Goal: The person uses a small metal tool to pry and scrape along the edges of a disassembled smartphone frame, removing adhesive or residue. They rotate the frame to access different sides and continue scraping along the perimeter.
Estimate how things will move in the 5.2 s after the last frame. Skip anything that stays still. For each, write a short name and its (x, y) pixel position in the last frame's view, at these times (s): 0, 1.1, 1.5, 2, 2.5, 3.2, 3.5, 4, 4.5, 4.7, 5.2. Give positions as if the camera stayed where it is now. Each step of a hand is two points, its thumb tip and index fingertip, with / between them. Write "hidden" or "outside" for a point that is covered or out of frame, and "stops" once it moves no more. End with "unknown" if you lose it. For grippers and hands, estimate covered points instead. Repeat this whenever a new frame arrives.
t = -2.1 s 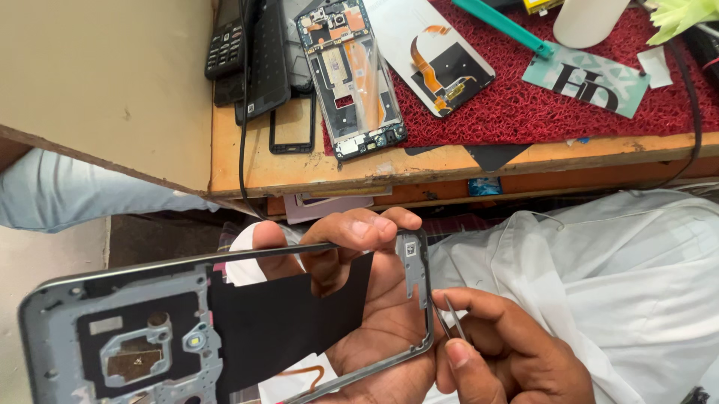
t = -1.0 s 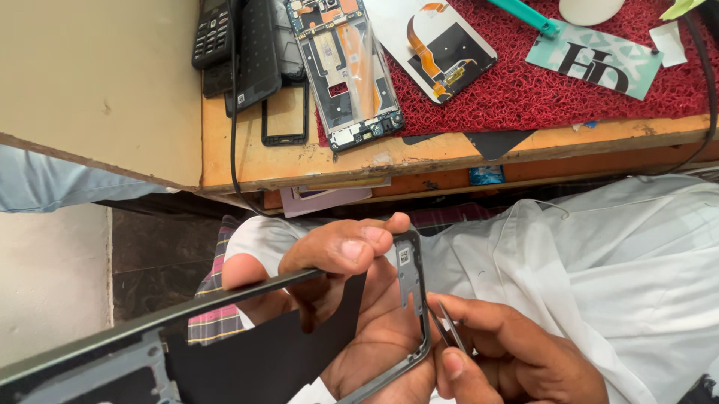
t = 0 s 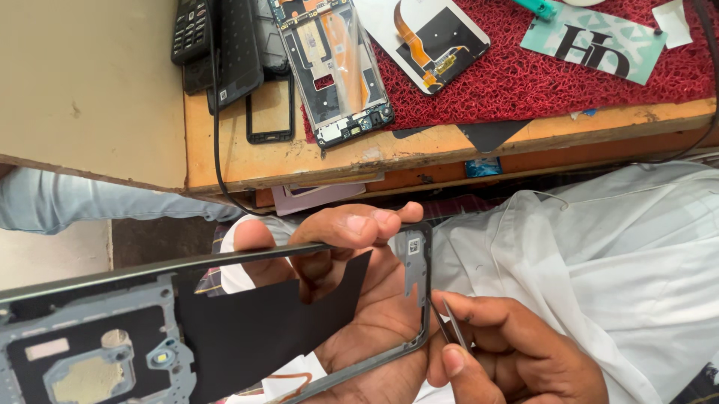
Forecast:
gray smartphone frame: (247, 328) (287, 338) (260, 277) (429, 233) (454, 265) (406, 131) (395, 135) (376, 146) (374, 157) (375, 162) (351, 188)
metal tweezers: (460, 334) (459, 328) (463, 316) (587, 249) (580, 236) (571, 219) (550, 269) (545, 294) (544, 304) (546, 306) (511, 274)
left hand: (365, 313)/(264, 233) (391, 289)/(294, 243) (222, 304)/(275, 143) (347, 211)/(476, 196) (400, 207)/(477, 284) (323, 173)/(449, 83) (314, 178)/(451, 103) (302, 213)/(444, 112) (314, 245)/(454, 130) (318, 255)/(450, 130) (322, 287)/(409, 125)
right hand: (451, 356)/(450, 311) (449, 337)/(444, 300) (454, 333)/(457, 292) (590, 260)/(574, 221) (579, 209)/(565, 202) (511, 200)/(511, 186) (519, 267)/(525, 243) (510, 285)/(510, 265) (511, 291)/(516, 273) (507, 290)/(516, 273) (501, 267)/(504, 248)

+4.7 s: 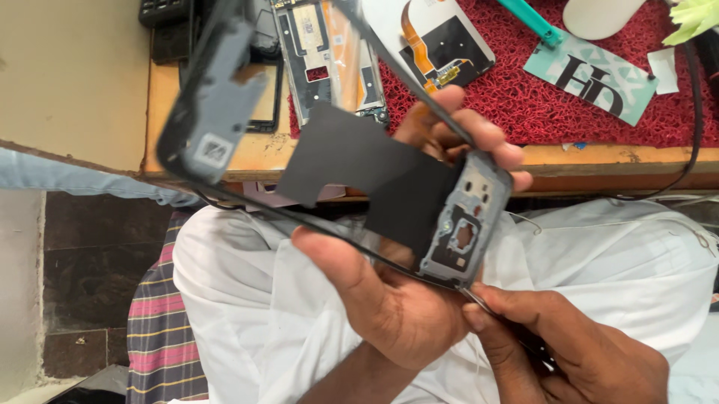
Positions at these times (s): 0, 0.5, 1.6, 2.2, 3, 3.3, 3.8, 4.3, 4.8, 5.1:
gray smartphone frame: (365, 168) (336, 193) (328, 248) (329, 265) (325, 266) (321, 266) (306, 266) (302, 271) (329, 271) (365, 228)
metal tweezers: (515, 330) (487, 296) (460, 287) (459, 299) (453, 279) (457, 274) (461, 274) (468, 286) (466, 281) (492, 216)
left hand: (291, 265)/(447, 143) (292, 301)/(405, 132) (366, 308)/(386, 125) (437, 317)/(362, 130) (450, 300)/(406, 173) (439, 303)/(414, 201) (433, 350)/(426, 293) (417, 355)/(421, 314) (464, 219)/(423, 147) (459, 250)/(367, 146)
right hand: (478, 310)/(489, 294) (477, 288)/(483, 269) (466, 297)/(463, 278) (458, 305)/(456, 282) (452, 292)/(446, 276) (461, 288)/(453, 270) (459, 283)/(455, 267) (452, 291)/(458, 274) (458, 286)/(461, 273) (488, 231)/(481, 215)

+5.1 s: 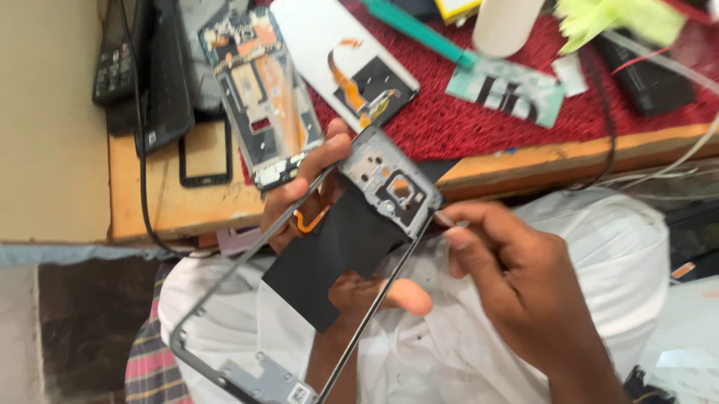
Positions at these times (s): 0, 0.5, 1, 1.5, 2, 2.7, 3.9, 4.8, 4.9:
gray smartphone frame: (326, 260) (344, 215) (342, 216) (344, 215) (346, 214) (349, 212) (355, 210) stops
metal tweezers: (455, 227) (462, 188) (471, 188) (460, 179) (473, 184) (475, 184) stops
left hand: (416, 268)/(318, 183) (441, 218)/(325, 158) (440, 208)/(324, 152) (444, 208)/(329, 150) (449, 207)/(349, 141) (447, 209)/(333, 149) (449, 211)/(337, 150) (453, 210)/(340, 150) (455, 209)/(342, 150)
right hand: (454, 242)/(446, 227) (444, 195)/(456, 179) (448, 188)/(452, 174) (452, 180)/(452, 171) (449, 186)/(451, 168) (451, 186)/(455, 170) stops

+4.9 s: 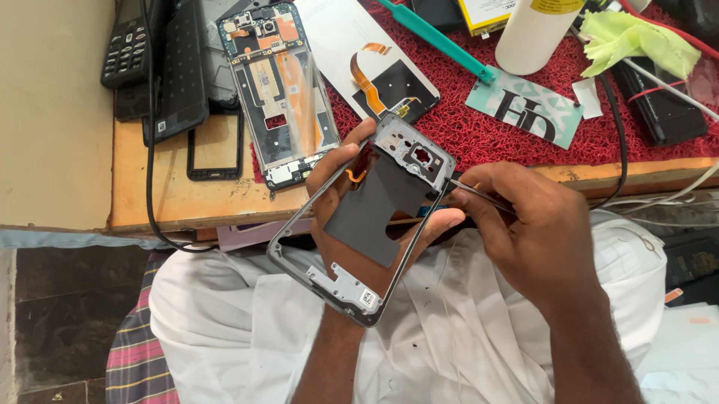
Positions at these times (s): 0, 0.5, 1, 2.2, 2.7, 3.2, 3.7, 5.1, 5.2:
gray smartphone frame: (365, 213) (367, 213) (369, 215) (374, 215) stops
left hand: (462, 220)/(355, 153) (466, 219)/(363, 142) (466, 218)/(360, 143) (469, 219)/(393, 150) (468, 218)/(368, 146) stops

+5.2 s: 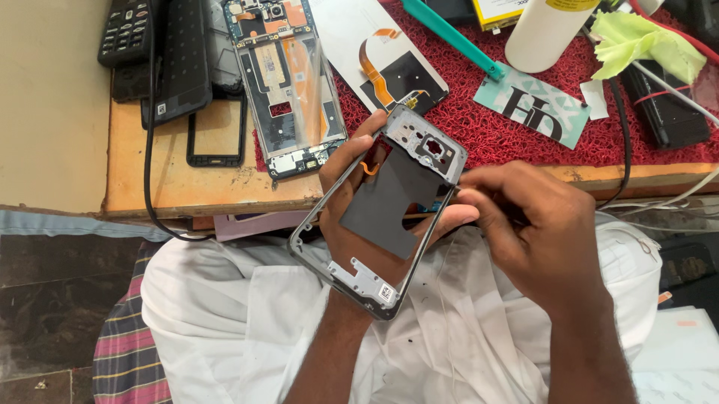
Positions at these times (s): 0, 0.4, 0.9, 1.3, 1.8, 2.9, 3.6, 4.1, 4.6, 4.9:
gray smartphone frame: (382, 208) (382, 207) (383, 209) (387, 209) (388, 211) (387, 211) (386, 211) (358, 209) stops
metal tweezers: (485, 198) (483, 196) (497, 194) (481, 191) (479, 191) (478, 190) (503, 188) (509, 199) (514, 188) (516, 181)
left hand: (474, 216)/(370, 140) (475, 213)/(378, 136) (476, 220)/(381, 139) (477, 221)/(375, 142) (479, 221)/(399, 141) (479, 221)/(407, 142) (483, 224)/(428, 158) (447, 245)/(360, 142) stops
right hand: (467, 195)/(472, 180) (473, 197)/(474, 179) (477, 194)/(480, 173) (473, 191)/(474, 175) (493, 200)/(478, 177) (481, 199)/(479, 177) (491, 204)/(493, 172) (513, 206)/(509, 197) (514, 179)/(502, 176) (525, 188)/(529, 181)

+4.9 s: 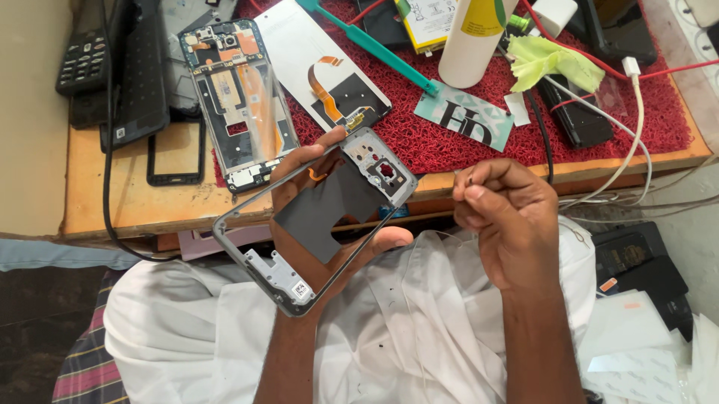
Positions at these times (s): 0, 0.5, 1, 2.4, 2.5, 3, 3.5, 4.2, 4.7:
gray smartphone frame: (321, 217) (323, 216) (322, 217) (319, 218) (319, 217) (318, 218) (307, 202) (339, 27) (384, 55)
metal tweezers: (465, 185) (465, 180) (467, 196) (465, 179) (465, 178) (461, 174) (494, 189) (427, 144) (459, 190)
left hand: (406, 244)/(319, 152) (407, 247)/(321, 152) (408, 247)/(323, 154) (406, 248)/(317, 154) (406, 249)/(317, 152) (408, 247)/(322, 154) (400, 226)/(311, 140) (359, 5)/(353, 44) (376, 27)/(343, 40)
right hand: (473, 192)/(476, 185) (473, 187)/(469, 183) (477, 187)/(464, 181) (475, 187)/(471, 181) (474, 183)/(471, 180) (461, 172)/(461, 167) (501, 193)/(497, 183) (386, 135)/(400, 141) (442, 173)/(454, 131)

